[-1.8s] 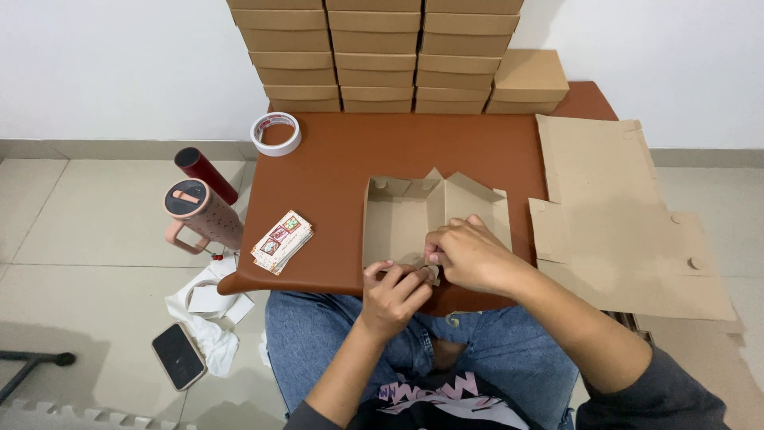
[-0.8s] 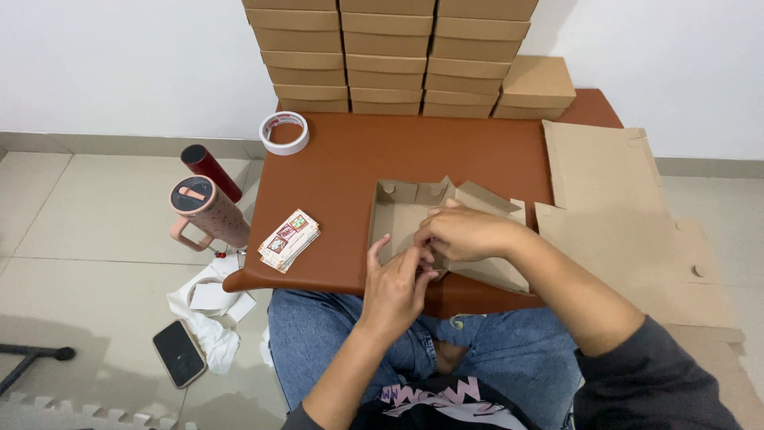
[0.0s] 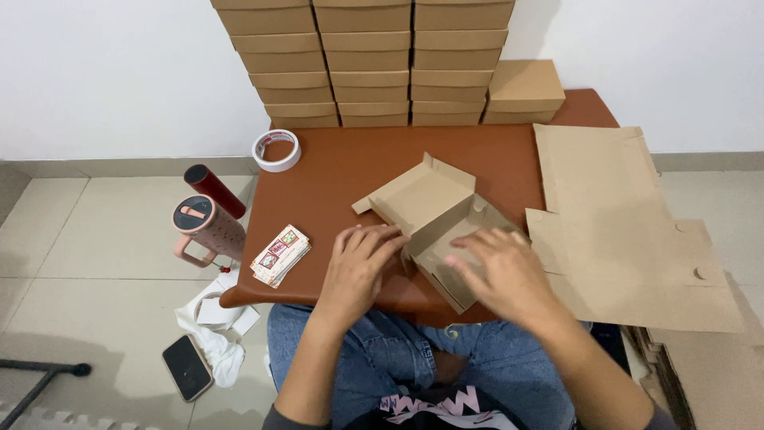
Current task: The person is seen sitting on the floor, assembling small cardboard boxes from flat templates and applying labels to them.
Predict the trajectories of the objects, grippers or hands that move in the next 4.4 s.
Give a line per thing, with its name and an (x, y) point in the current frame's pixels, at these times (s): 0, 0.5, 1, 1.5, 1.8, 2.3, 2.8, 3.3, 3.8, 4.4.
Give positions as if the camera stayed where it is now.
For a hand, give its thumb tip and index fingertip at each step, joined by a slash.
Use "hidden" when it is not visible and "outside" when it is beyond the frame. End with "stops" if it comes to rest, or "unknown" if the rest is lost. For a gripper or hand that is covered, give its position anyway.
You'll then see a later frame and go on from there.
brown cardboard box with hinged lid: (439, 227) (423, 218) (428, 222) (423, 223) (422, 223) (422, 223) (418, 224) stops
left hand: (388, 257)/(406, 244) (398, 246)/(395, 247) (416, 259)/(415, 259) (423, 251)/(418, 252) (429, 253)/(420, 252) (421, 277)/(427, 259) (421, 262)/(424, 254) (432, 267)/(429, 257) (395, 328)/(376, 276) (363, 291)/(361, 289)
right hand: (455, 260)/(457, 247) (450, 283)/(441, 285) (434, 274)/(433, 276) (431, 269)/(434, 276) (431, 269)/(434, 276) (436, 264)/(439, 271) (432, 254)/(429, 259) (449, 264)/(438, 264) (454, 273)/(436, 249) (400, 284)/(394, 288)

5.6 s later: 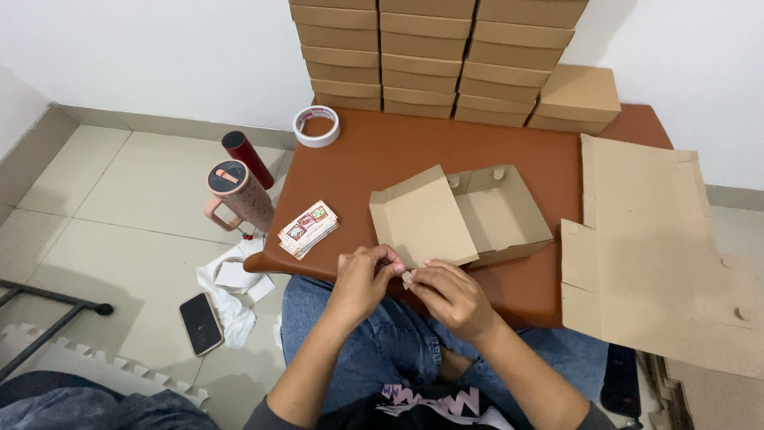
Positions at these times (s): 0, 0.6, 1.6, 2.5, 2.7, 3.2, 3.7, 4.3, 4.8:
brown cardboard box with hinged lid: (460, 220) (458, 211) (462, 212) (484, 210) (483, 212) (479, 206) (482, 209) (476, 213) (470, 212)
left hand: (400, 270)/(398, 273) (415, 293)/(415, 274) (426, 283)/(421, 273) (498, 279)/(498, 276) (511, 281)/(507, 277) (511, 272)/(511, 271) (518, 275)/(515, 281) (521, 288)/(517, 295) (518, 291)/(510, 296)
right hand: (410, 283)/(413, 285) (425, 278)/(425, 280) (436, 280)/(433, 281) (527, 300)/(525, 280) (532, 294)/(527, 283) (541, 285)/(542, 277) (534, 281)/(532, 273) (536, 288)/(527, 286) (527, 284)/(520, 285)

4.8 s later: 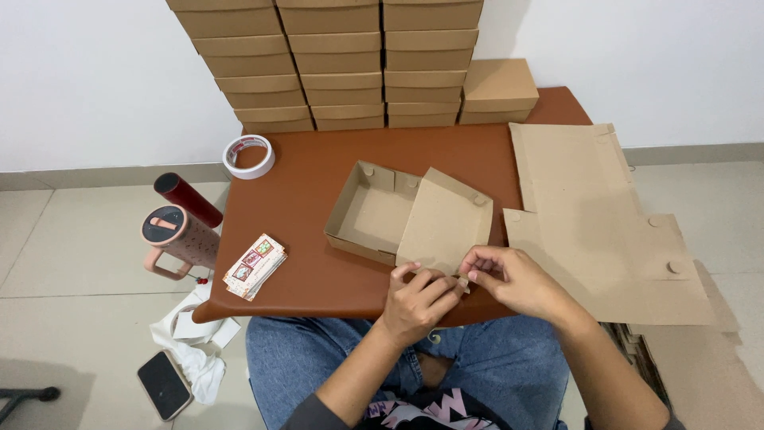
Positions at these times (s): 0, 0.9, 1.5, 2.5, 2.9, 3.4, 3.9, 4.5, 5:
brown cardboard box with hinged lid: (411, 217) (408, 215) (414, 214) (387, 206) stops
printed label card: (253, 264) (253, 264) (253, 264) (253, 264) (254, 250) (257, 244) (300, 269) (389, 236) (384, 238)
left hand: (461, 288)/(457, 294) (451, 273)/(450, 279) (411, 287)/(402, 251) (272, 264)/(238, 234) (254, 275)/(227, 247) (252, 271)/(216, 245) (278, 276)/(281, 272) (353, 235)/(344, 214) (351, 229)/(345, 222)
right hand: (473, 279)/(467, 281) (470, 262)/(466, 270) (496, 240)/(490, 241) (370, 301)/(369, 268) (259, 245)/(272, 232) (271, 237)/(270, 241) (330, 272)/(320, 247) (410, 247)/(409, 220) (406, 256)/(409, 228)

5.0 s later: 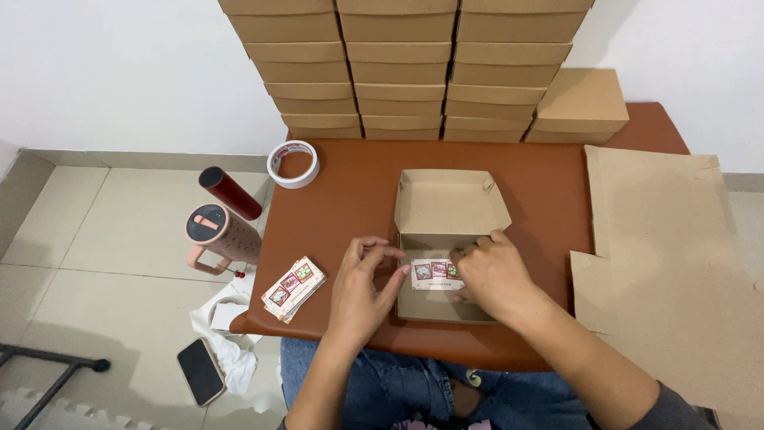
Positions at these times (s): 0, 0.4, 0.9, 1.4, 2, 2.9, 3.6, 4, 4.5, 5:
brown cardboard box with hinged lid: (449, 244) (454, 244) (455, 268) (454, 280) (452, 282) (451, 283) (453, 277) (452, 277) (458, 274) (473, 271)
left hand: (406, 270)/(400, 259) (401, 211)/(383, 204) (383, 255)/(399, 218) (385, 310)/(404, 278) (402, 327)/(402, 301) (406, 326)/(407, 298) (406, 332)/(404, 326) (405, 331)/(404, 325) (424, 343)/(403, 282) (437, 314)/(427, 277)
right hand: (461, 294)/(466, 263) (506, 209)/(513, 197) (525, 252)/(509, 234) (536, 309)/(506, 270) (506, 332)/(506, 300) (501, 331)/(501, 298) (439, 325)/(434, 306) (437, 326)/(430, 305) (431, 341)/(427, 302) (525, 323)/(530, 290)

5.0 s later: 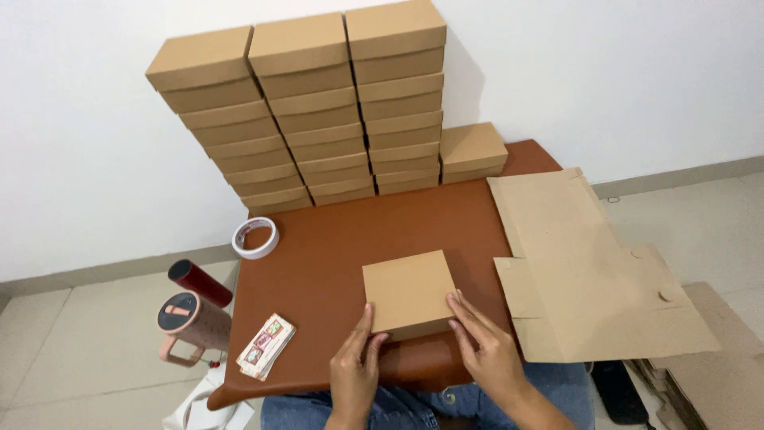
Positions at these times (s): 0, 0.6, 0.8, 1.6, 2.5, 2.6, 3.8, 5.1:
brown cardboard box with hinged lid: (409, 294) (485, 134) (474, 131) stops
left hand: (386, 337)/(370, 306) (462, 154)/(460, 139) (445, 151)/(449, 146) (519, 316)/(518, 285) (532, 345)/(512, 293) stops
right hand: (457, 326)/(451, 297) (530, 141)/(525, 126) (518, 135)/(513, 124) (534, 320)/(545, 289) (534, 336)/(545, 315) (541, 333)/(544, 315) (544, 366)/(551, 328) (547, 358)/(552, 335)

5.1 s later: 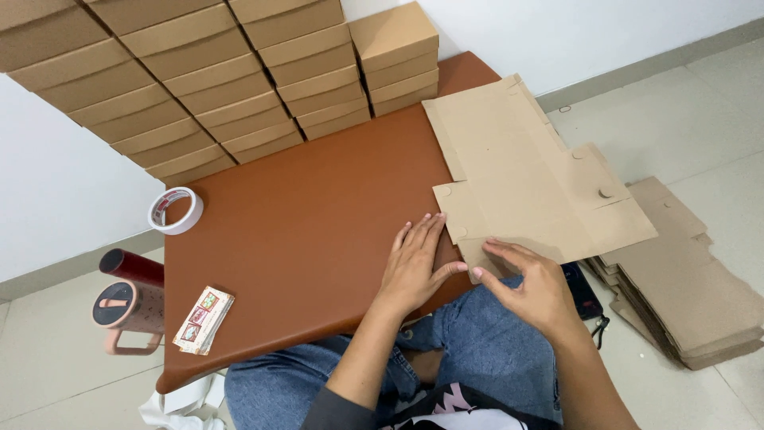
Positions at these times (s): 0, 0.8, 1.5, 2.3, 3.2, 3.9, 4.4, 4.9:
flat cardboard box template: (523, 179) (523, 179) (526, 167) (625, 109) (338, 256) (338, 238) (339, 235) (331, 234)
left hand: (467, 268)/(442, 217) (466, 269)/(442, 217) (484, 288)/(484, 266) (501, 271)/(495, 236) (304, 352)/(302, 355) (286, 316)/(280, 301) (322, 348)/(286, 294) (288, 327)/(293, 309)
right hand: (481, 275)/(486, 251) (482, 272)/(487, 247) (534, 232)/(542, 261) (646, 200)/(634, 215) (389, 324)/(379, 312) (341, 337)/(346, 282) (380, 320)/(360, 265) (403, 296)/(387, 266)

